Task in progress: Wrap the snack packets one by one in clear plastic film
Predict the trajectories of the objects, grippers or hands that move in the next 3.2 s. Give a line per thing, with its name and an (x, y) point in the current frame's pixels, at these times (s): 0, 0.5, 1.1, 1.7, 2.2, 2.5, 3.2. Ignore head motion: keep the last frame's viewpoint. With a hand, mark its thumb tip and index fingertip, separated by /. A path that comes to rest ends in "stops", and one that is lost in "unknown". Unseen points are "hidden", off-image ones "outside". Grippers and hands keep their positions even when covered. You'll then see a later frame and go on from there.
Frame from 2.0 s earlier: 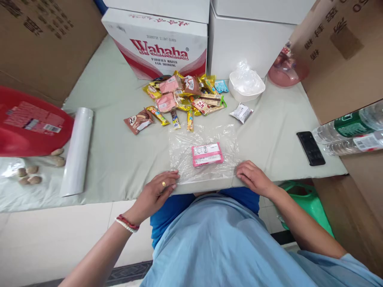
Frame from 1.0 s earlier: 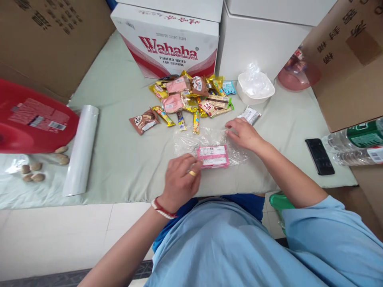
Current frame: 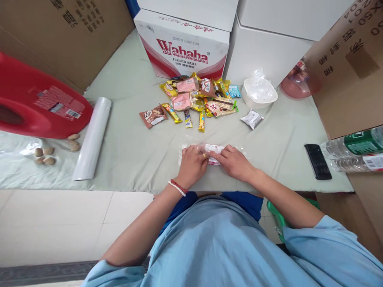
left hand: (207, 157)/(209, 160) (169, 133)/(170, 126) (192, 158)/(189, 157) (207, 155)/(202, 156) (214, 167)/(218, 159) (216, 166)/(219, 161) (213, 153)/(208, 146)
right hand: (220, 160)/(209, 154) (223, 164)/(206, 161) (241, 167)/(239, 163) (210, 165)/(207, 166) (234, 155)/(236, 151) (229, 151)/(231, 153) (221, 154)/(218, 156)

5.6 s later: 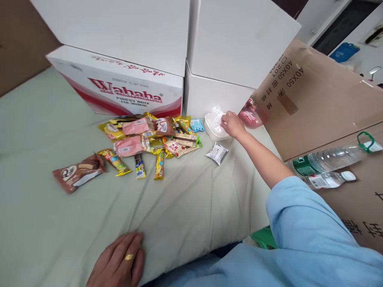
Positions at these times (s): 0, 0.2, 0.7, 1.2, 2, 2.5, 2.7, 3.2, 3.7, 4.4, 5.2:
clear plastic film sheet: (218, 121) (224, 120) (165, 248) (160, 253) (166, 261) (181, 225) (181, 226) (195, 241) (196, 235) (207, 218) (202, 222)
left hand: (138, 250)/(148, 236) (137, 249)/(144, 242) (149, 240)/(172, 214) (150, 252)/(147, 242) (168, 241)/(157, 226) (145, 242)/(145, 243) (124, 262)/(125, 259) outside (185, 214)/(196, 207) (199, 238)/(195, 204) (172, 258)/(166, 211)
right hand: (223, 124)/(222, 124) (228, 116)/(233, 116) (183, 239)/(191, 227) (186, 234)/(194, 222) (183, 243)/(175, 249) (217, 205)/(215, 205) (219, 203)/(216, 203) (234, 193)/(233, 188) (216, 215)/(216, 209) (217, 241)/(211, 230) (226, 198)/(228, 191)

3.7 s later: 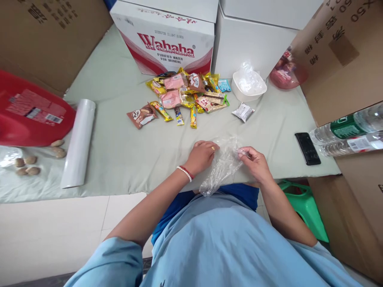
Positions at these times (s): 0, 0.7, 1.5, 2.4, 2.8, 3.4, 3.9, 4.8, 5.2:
clear plastic film sheet: (223, 163) (231, 155) (227, 159) (216, 159) (215, 158) (205, 157) stops
light pink snack packet: (171, 99) (171, 99) (171, 99) (171, 99) (171, 99) (171, 99) (181, 98) (215, 149) (214, 148)
left hand: (213, 154)/(221, 151) (223, 172)/(221, 149) (203, 181)/(198, 151) (198, 159)/(194, 151) (197, 152)/(193, 138) (188, 152)/(183, 136) stops
right hand: (239, 154)/(238, 153) (238, 174)/(233, 167) (248, 148)/(249, 145) (243, 143)/(238, 143) (238, 132)/(236, 130) (200, 117)/(199, 110) (182, 98)/(179, 96) (217, 154)/(211, 145) (215, 154)/(210, 144)

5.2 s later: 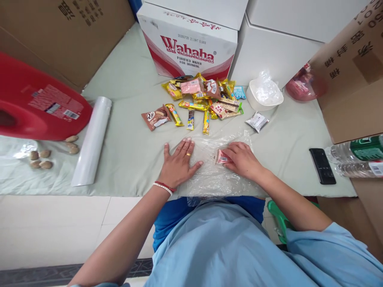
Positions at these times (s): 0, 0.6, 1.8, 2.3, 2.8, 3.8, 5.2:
clear plastic film sheet: (217, 167) (217, 167) (217, 167) (217, 167) (217, 167) (217, 167) (215, 154)
light pink snack packet: (191, 86) (191, 86) (191, 86) (187, 88) (222, 150) (217, 159) (221, 158)
left hand: (201, 161)/(195, 142) (201, 164)/(203, 150) (201, 166)/(196, 146) (201, 166)/(195, 146) (201, 166)/(195, 146) (201, 165)/(196, 146) (182, 148)/(177, 141)
right hand: (225, 163)/(221, 152) (232, 160)/(227, 152) (224, 166)/(213, 168) (184, 94)/(185, 82) (219, 157)/(214, 145) (208, 174)/(209, 153) (245, 151)/(242, 149)

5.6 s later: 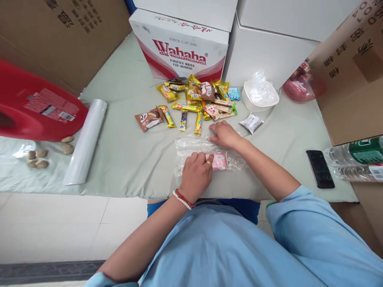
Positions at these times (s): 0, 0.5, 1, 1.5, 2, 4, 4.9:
clear plastic film sheet: (209, 154) (208, 161) (205, 164) (210, 163) (215, 160) (288, 128) hidden
light pink snack packet: (217, 163) (211, 162) (210, 165) (211, 164) (213, 162) (287, 130) hidden
light pink snack packet: (217, 160) (211, 159) (210, 161) (210, 160) (213, 158) (285, 129) hidden
left hand: (211, 164)/(213, 158) (209, 165)/(208, 171) (169, 152)/(172, 146) (193, 165)/(191, 165) (209, 174)/(211, 158) (191, 175)/(198, 170) unknown
right hand: (210, 137)/(210, 129) (217, 168)/(205, 162) (216, 171)/(201, 170) (213, 181)/(205, 169) (229, 157)/(231, 148) (293, 128)/(293, 131) unknown

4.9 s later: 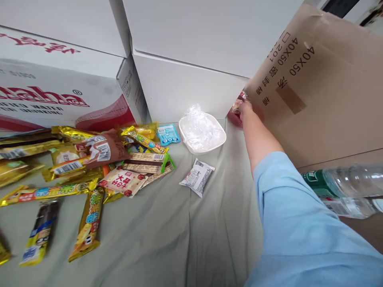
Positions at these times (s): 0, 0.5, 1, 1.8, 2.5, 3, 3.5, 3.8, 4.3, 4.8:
clear plastic film sheet: hidden hidden (200, 136) (205, 140) outside outside outside outside outside outside

